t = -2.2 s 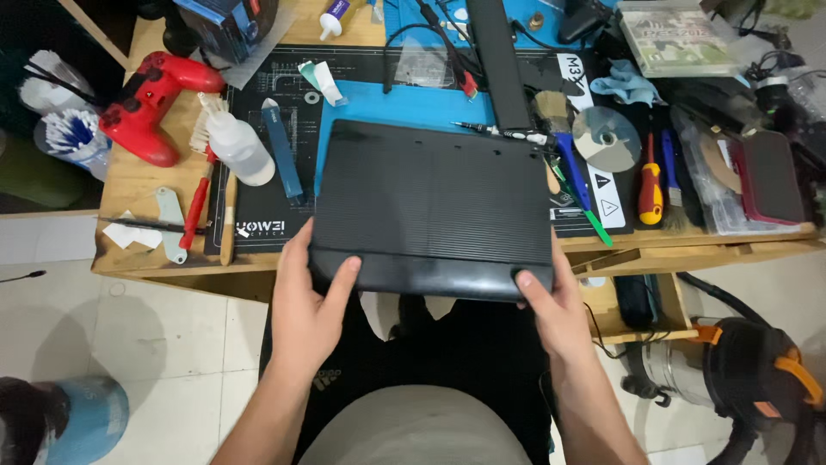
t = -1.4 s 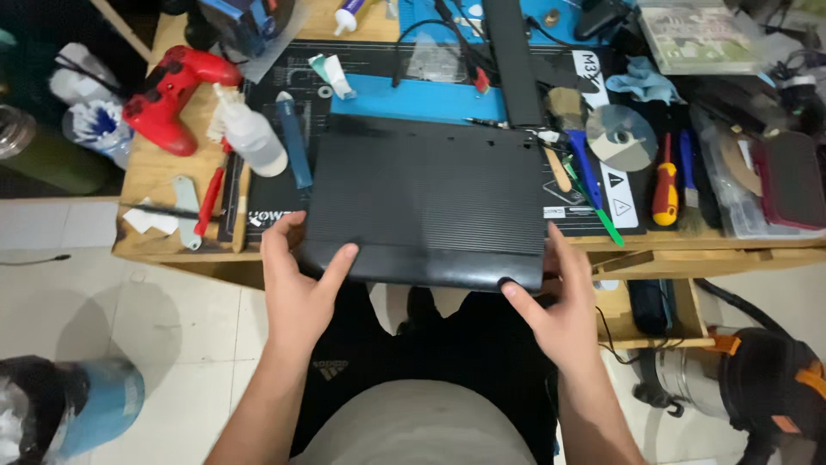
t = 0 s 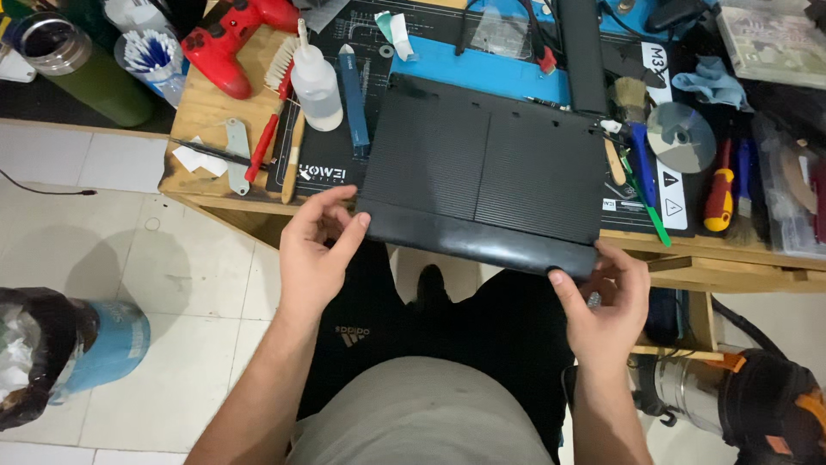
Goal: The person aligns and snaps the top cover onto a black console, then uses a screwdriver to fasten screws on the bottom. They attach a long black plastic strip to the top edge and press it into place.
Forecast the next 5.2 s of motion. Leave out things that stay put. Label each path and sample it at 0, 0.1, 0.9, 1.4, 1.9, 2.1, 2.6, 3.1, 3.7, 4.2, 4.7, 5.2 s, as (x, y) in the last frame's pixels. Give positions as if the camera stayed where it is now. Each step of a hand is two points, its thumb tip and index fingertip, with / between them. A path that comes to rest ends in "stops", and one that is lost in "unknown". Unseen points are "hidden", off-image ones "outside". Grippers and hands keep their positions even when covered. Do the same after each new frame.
left hand: (367, 219)/(355, 192) (366, 218)/(359, 195) (385, 225)/(356, 198) (390, 223)/(360, 195) (398, 227)/(355, 200) (401, 229)/(355, 200) (398, 225)/(355, 204) (387, 223)/(355, 196) (393, 224)/(358, 193) (396, 222)/(390, 197) (427, 235)/(430, 213) (427, 237)/(427, 208)
right hand: (552, 272)/(602, 246) (555, 267)/(602, 243) (556, 270)/(602, 247) (559, 264)/(600, 244) (560, 268)/(598, 245) (562, 267)/(601, 244) (561, 266)/(595, 245) (567, 262)/(594, 246) (556, 267)/(592, 241) (553, 267)/(602, 238) (552, 264)/(601, 219) (563, 262)/(608, 217)

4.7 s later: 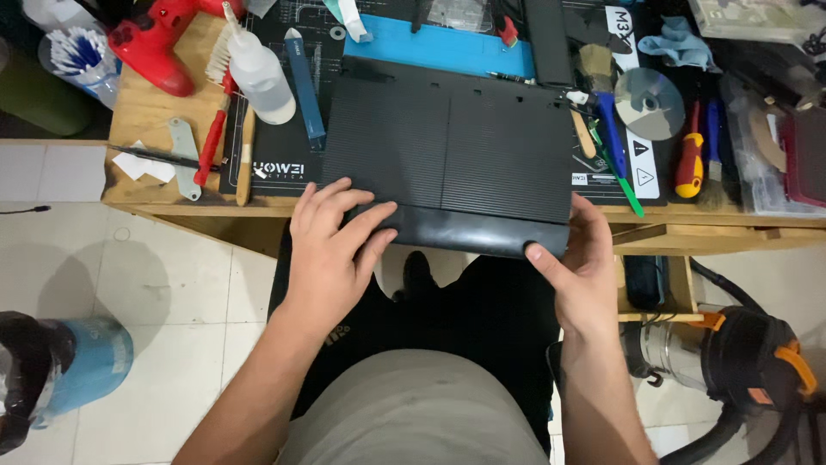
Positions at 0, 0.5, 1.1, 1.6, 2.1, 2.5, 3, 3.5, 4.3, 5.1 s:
left hand: (391, 230)/(392, 207) (393, 231)/(388, 201) (357, 220)/(317, 172) (366, 219)/(320, 171) (366, 217)/(320, 171) (365, 220)/(330, 199) (355, 218)/(322, 190) (360, 220)/(318, 197) (356, 217)/(317, 199) (387, 245)/(383, 201)
right hand: (523, 248)/(571, 197) (535, 244)/(578, 195) (537, 245)/(581, 195) (535, 243)/(576, 194) (548, 240)/(574, 203) (552, 239)/(574, 231) (543, 255)/(577, 240) (560, 235)/(573, 238) (552, 240)/(575, 248) (539, 251)/(576, 250)

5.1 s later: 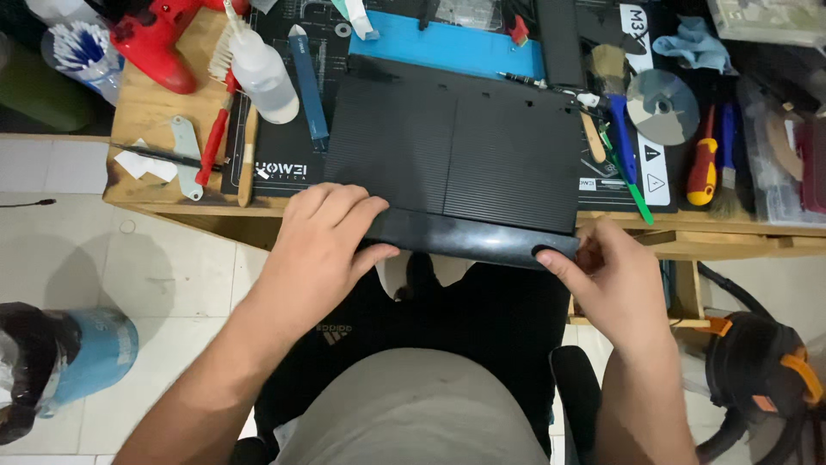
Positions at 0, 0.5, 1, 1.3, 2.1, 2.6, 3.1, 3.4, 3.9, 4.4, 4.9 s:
black game console: (452, 158) (451, 158) (452, 159) (452, 158) (449, 160) (452, 160) (464, 163) (459, 162) (458, 163) (454, 169) (470, 176)
long glossy black plastic cover strip: (445, 235) (444, 235) (446, 236) (447, 235) (432, 232) (433, 234) (444, 235) (438, 234) (439, 235) (428, 240) (420, 242)
left hand: (389, 249)/(385, 205) (392, 245)/(319, 158) (393, 248)/(318, 160) (394, 248)/(319, 161) (518, 276)/(542, 248) (529, 277)/(542, 253) (566, 253)/(552, 237) (548, 248)/(541, 240) (553, 251)/(548, 244) (554, 289)/(562, 243) (522, 295)/(517, 229)
right hand: (544, 256)/(582, 256) (544, 255)/(587, 282) (544, 257)/(588, 279) (542, 256)/(589, 280) (554, 241)/(536, 262) (555, 245)/(537, 269) (550, 256)/(514, 263) (541, 252)/(507, 267) (541, 254)/(518, 266) (514, 256)/(500, 274) (513, 271)/(514, 294)

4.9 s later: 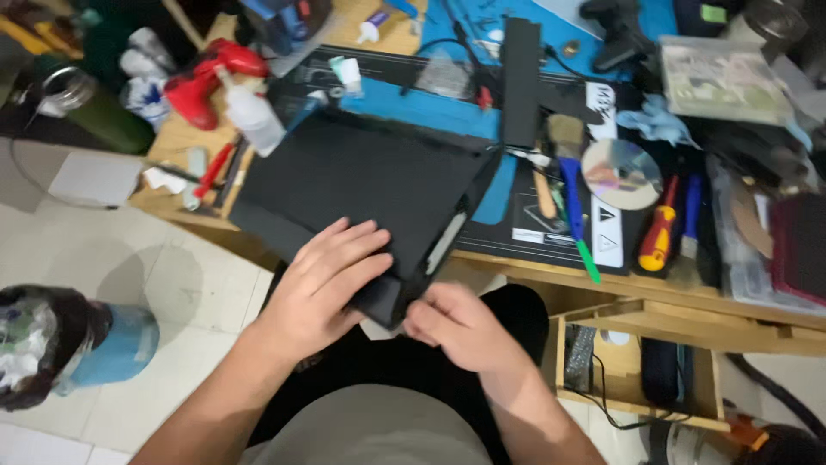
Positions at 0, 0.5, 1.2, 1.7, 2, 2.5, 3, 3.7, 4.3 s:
black game console: (365, 207) (248, 184) (298, 203) (284, 202) (278, 204) (279, 206) (278, 209) (243, 201) (239, 199)
long glossy black plastic cover strip: (307, 256) (183, 232) (195, 233) (188, 234) (189, 222) (195, 222) (200, 223) (173, 223) (171, 224)
left hand: (379, 316)/(392, 257) (257, 268)/(272, 221) (245, 291)/(274, 227) (250, 280)/(268, 222) (245, 290)/(229, 258) (240, 300)/(222, 269) (236, 299)/(225, 272) (154, 303)/(199, 245) (136, 279)/(183, 223)
right hand: (409, 303)/(410, 327) (286, 302)/(298, 192) (258, 327)/(284, 237) (239, 320)/(257, 244) (228, 317)/(240, 241) (242, 323)/(257, 251) (249, 326)/(268, 264) (247, 328)/(269, 264) (253, 318)/(261, 253)

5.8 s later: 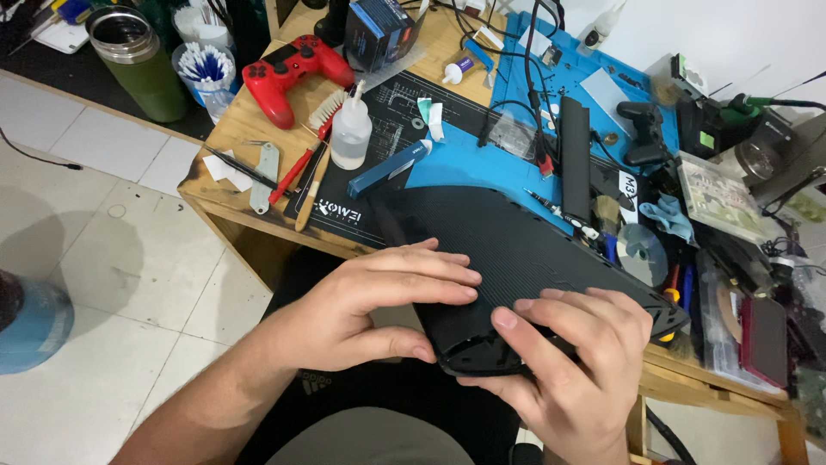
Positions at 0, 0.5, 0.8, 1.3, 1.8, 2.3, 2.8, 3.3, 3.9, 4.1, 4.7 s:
black game console: (512, 271) (515, 272) (516, 272) (517, 273) (539, 275) (519, 312) (501, 279) (496, 276) (514, 257) stops
long glossy black plastic cover strip: (419, 278) (422, 278) (427, 279) (433, 284) (460, 293) (464, 338) (450, 311) (450, 310) (459, 368) (448, 393) (431, 428)
left hand: (432, 355)/(469, 297) (435, 357)/(472, 300) (440, 369)/(477, 299) (434, 286)/(454, 239) (452, 300)/(467, 253) (467, 351)/(503, 338) (447, 308)/(483, 305) (410, 224)/(403, 185) (351, 267)/(349, 261) (382, 324)/(399, 349) (340, 377)/(361, 393)
right hand: (462, 372)/(503, 316) (464, 373)/(504, 315) (474, 373)/(510, 321) (490, 367)/(530, 306) (527, 348)/(648, 285) (610, 391)/(651, 350) (555, 348)/(610, 327) (525, 410)/(562, 353) (562, 342)/(594, 320) (565, 343)/(591, 323) (499, 456)/(491, 435)

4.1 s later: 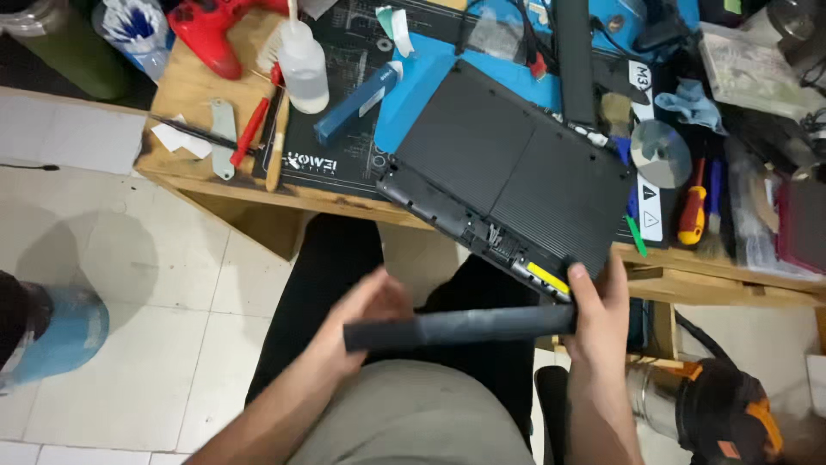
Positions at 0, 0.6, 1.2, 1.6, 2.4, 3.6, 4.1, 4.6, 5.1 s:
long glossy black plastic cover strip: (460, 328) (446, 363) (464, 220) (467, 221) (470, 228) (476, 230) (472, 228) (473, 226) (478, 231)
left hand: (381, 271)/(404, 293) (343, 329)/(370, 341) (376, 172)/(375, 147) (379, 180)/(378, 157) (397, 187)/(388, 159) (438, 230)/(448, 197) (425, 236)/(465, 211) (454, 267)/(489, 235) (485, 266)/(513, 247)
right hand: (576, 259)/(604, 234) (520, 379)/(510, 361) (533, 290)/(550, 259) (537, 295)/(555, 266) (544, 298)/(552, 264) (545, 298)/(559, 267) (559, 304)/(538, 259) (561, 304)/(537, 261) (554, 308)/(595, 276)

